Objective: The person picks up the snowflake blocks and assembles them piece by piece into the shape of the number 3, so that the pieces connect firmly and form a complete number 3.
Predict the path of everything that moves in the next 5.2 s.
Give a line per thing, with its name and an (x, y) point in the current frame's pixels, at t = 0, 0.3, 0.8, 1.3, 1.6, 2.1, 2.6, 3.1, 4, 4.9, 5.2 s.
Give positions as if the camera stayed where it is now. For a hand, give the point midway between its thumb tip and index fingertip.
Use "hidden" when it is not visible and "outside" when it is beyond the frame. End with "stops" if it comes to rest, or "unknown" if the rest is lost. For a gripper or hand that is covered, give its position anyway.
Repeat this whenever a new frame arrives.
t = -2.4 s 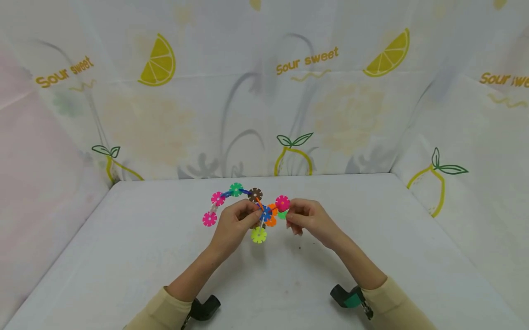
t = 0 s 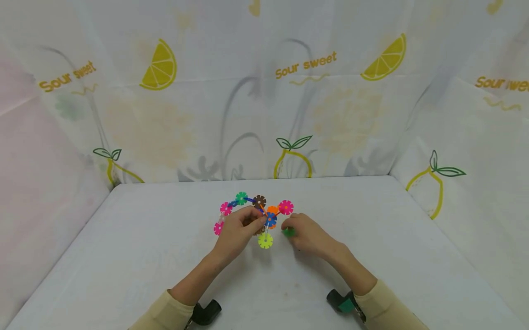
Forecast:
light green snowflake block: (288, 232) (290, 235) (294, 239) (293, 236) (290, 222) (294, 207) (292, 204) stops
right hand: (282, 235) (285, 237) (287, 242) (289, 240) (283, 226) (286, 211) stops

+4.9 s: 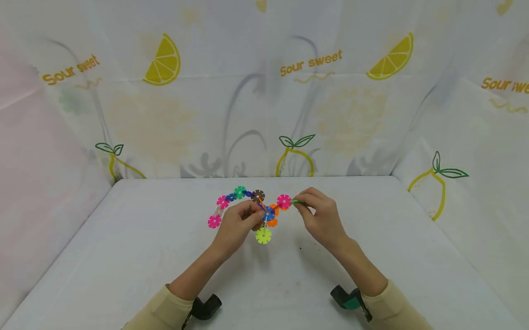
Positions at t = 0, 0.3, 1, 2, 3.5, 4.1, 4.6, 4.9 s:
multicolored snowflake block chain: (258, 196) (259, 196) (259, 197) (261, 201) (247, 239) (248, 224) (238, 218) (236, 219)
light green snowflake block: (295, 202) (295, 202) (294, 203) (297, 202) hidden (281, 197) (272, 192) (270, 193)
left hand: (259, 216) (259, 215) (259, 217) (262, 219) (264, 224) (264, 206) (255, 202) (253, 204)
right hand: (289, 205) (289, 207) (287, 206) (290, 205) (277, 216) (271, 220) (267, 225) (271, 225)

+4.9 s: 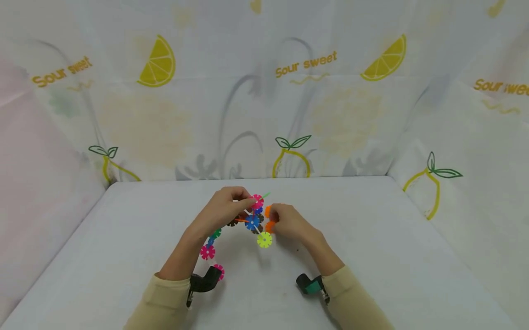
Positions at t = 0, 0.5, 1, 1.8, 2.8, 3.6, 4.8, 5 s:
multicolored snowflake block chain: (232, 222) (231, 225) (234, 226) (238, 227) (238, 226) (240, 230) (234, 231) (235, 234)
orange snowflake block: (270, 226) (281, 215) (282, 198) (280, 195) (276, 193) (274, 192) (273, 197) (270, 196)
right hand: (268, 226) (276, 214) (279, 199) (275, 193) (271, 192) (270, 190) (272, 199) (272, 209)

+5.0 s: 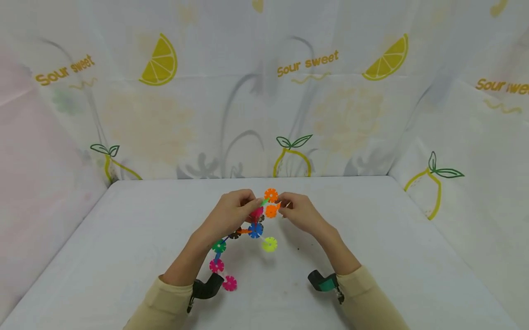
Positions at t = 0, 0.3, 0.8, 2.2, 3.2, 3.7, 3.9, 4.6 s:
orange snowflake block: hidden hidden (269, 212) (267, 229) (272, 211) (275, 199) (274, 197) (273, 195)
left hand: (255, 208) (257, 207) (259, 203) (262, 201) (253, 197) stops
right hand: (273, 209) (270, 217) (267, 222) (266, 231) (268, 212) (273, 200) stops

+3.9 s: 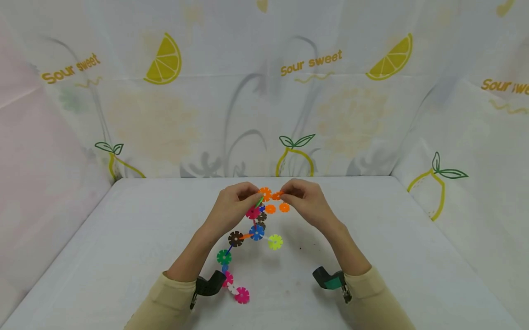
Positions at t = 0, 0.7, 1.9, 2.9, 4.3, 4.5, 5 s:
multicolored snowflake block chain: (236, 238) (235, 240) (243, 247) stops
orange snowflake block: (284, 207) (284, 207) (284, 207) (284, 209) (286, 217) (285, 219) (287, 224)
right hand: (276, 197) (273, 196) (270, 195) (280, 213) (279, 221) (278, 221) (284, 221)

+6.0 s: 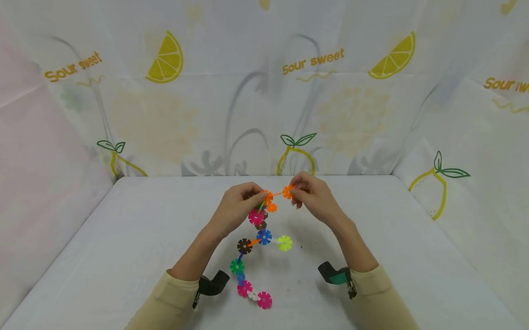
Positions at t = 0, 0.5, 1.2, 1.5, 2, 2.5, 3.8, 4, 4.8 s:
multicolored snowflake block chain: (245, 246) (245, 246) (243, 245) (243, 245) (242, 245) (240, 245) (234, 258) stops
light green snowflake block: (262, 206) (264, 207) (261, 205) (260, 204) (258, 207) hidden (245, 216) stops
orange snowflake block: (269, 197) (270, 198) (268, 195) (268, 195) (266, 198) (262, 199) (252, 208) stops
orange snowflake block: (288, 192) (287, 192) (284, 191) (284, 191) (281, 190) (278, 190) (267, 196) stops
right hand: (286, 190) (285, 190) (282, 190) (281, 189) (279, 188) (275, 189) (264, 217) (265, 220) (268, 228)

